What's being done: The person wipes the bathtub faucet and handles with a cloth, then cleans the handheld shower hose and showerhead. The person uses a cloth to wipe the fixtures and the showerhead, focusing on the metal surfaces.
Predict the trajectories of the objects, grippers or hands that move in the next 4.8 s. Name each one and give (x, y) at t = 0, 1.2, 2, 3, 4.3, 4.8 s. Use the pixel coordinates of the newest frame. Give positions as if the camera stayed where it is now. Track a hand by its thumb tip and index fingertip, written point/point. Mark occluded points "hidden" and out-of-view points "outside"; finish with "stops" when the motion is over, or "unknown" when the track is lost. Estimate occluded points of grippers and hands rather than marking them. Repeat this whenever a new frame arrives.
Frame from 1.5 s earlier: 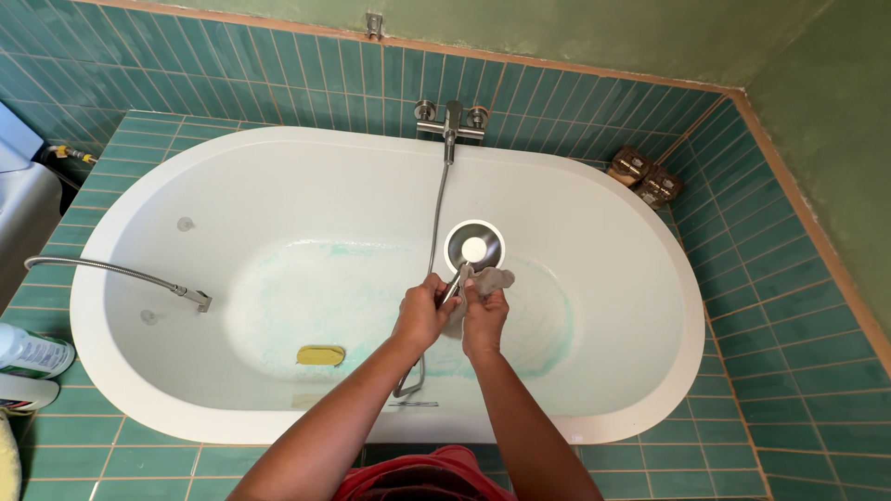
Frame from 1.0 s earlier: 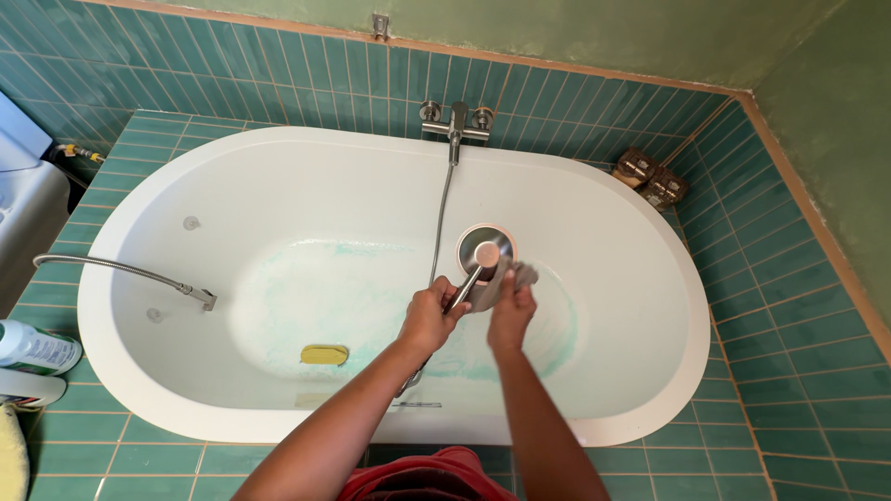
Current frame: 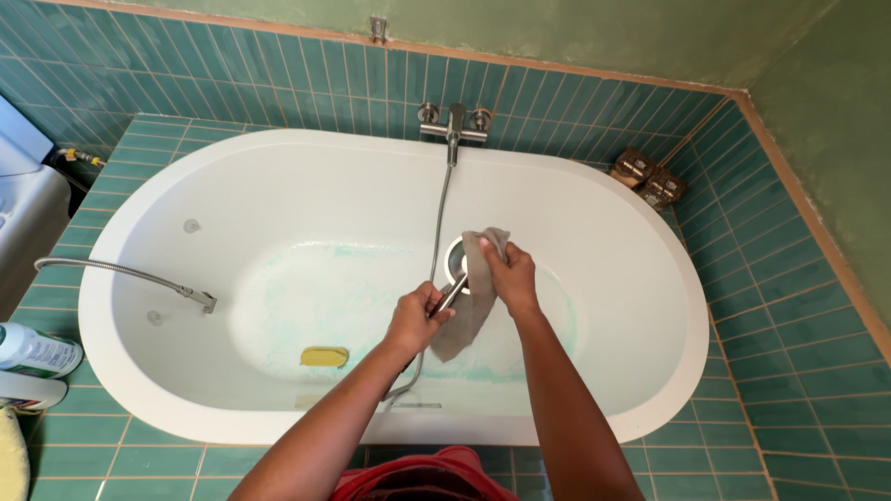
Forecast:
chrome handheld showerhead with hose: (459, 270) (461, 267) (459, 272) (469, 266) (457, 227) (443, 217)
grey cleaning cloth: (473, 292) (468, 293) (469, 302) (518, 269) (545, 278) (515, 266)
left hand: (451, 313)/(438, 306) (448, 314)/(435, 307) (439, 318)/(435, 304) (447, 309)/(437, 299) (446, 270)/(447, 261) (439, 257)/(454, 253)
right hand: (478, 247)/(486, 259) (478, 264)/(476, 260) (447, 287)/(474, 244) (562, 258)/(542, 241) (595, 285)/(575, 260) (595, 258)/(569, 220)

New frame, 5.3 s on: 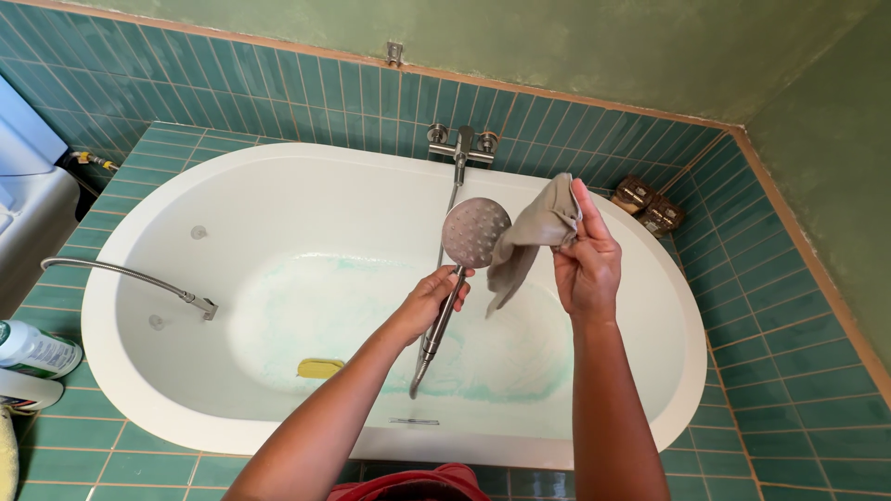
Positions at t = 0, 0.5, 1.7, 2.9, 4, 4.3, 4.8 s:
chrome handheld showerhead with hose: (472, 242) (474, 246) (467, 264) (471, 264) (474, 278) stops
grey cleaning cloth: (533, 237) (592, 297) (499, 300) (495, 298) (485, 312) (474, 309) (502, 299)
left hand: (455, 275)/(475, 276) (455, 277)/(475, 283) (448, 283)/(461, 293) (448, 285)/(461, 296) (451, 298)/(453, 311) stops
right hand: (566, 245)/(572, 185) (633, 304)/(626, 276) (502, 256)/(499, 252) (517, 237)/(500, 232) (498, 252)/(494, 253) (500, 248)/(491, 241) (489, 249)/(489, 253)

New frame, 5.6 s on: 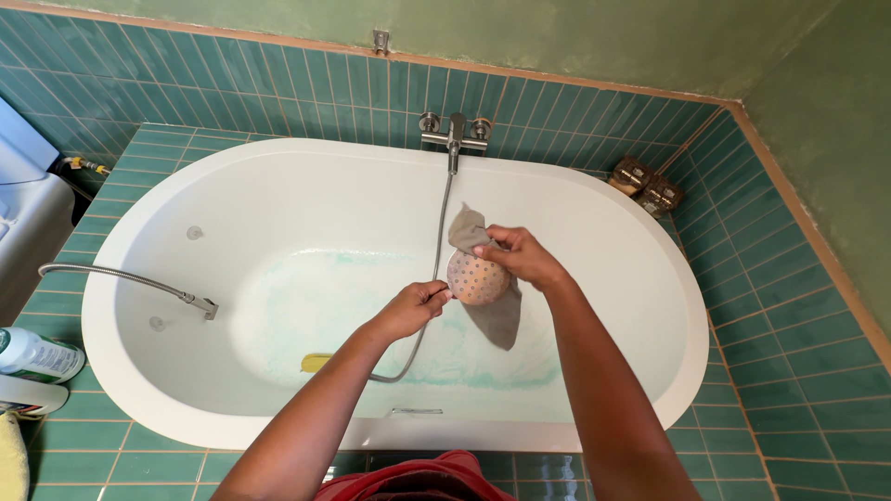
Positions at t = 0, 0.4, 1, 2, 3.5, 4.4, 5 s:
chrome handheld showerhead with hose: (475, 277) (474, 277) (471, 273) (476, 279) (476, 268) (474, 243) (467, 244)
grey cleaning cloth: (497, 302) (468, 242) (480, 233) (460, 258) (521, 238) (477, 272) (466, 290)
left hand: (449, 294)/(448, 308) (449, 294)/(445, 309) (446, 293)/(443, 308) (448, 294)/(452, 298) (448, 286)/(448, 288) (451, 282)/(451, 270) (442, 284)/(445, 266)
right hand: (475, 248)/(476, 251) (478, 251)/(469, 242) (500, 224)/(481, 226) (478, 250)/(467, 246) (553, 219)/(536, 209) (499, 283)/(499, 240) (471, 305)/(476, 267)

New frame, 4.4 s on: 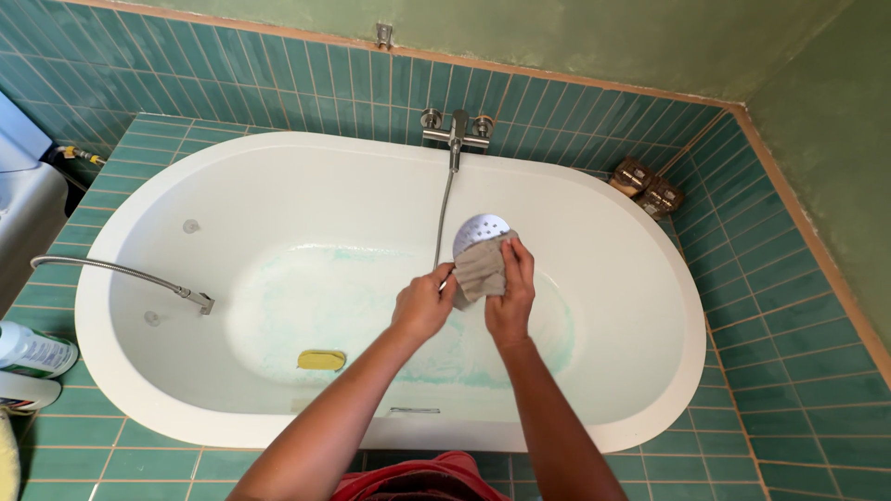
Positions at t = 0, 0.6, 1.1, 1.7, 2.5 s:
grey cleaning cloth: (480, 270) (468, 288) (447, 295) (440, 292) (484, 330)
right hand: (502, 281)/(503, 237) (473, 303)/(479, 265) (455, 308)/(460, 271) (451, 301)/(455, 262) (524, 289)/(510, 284)

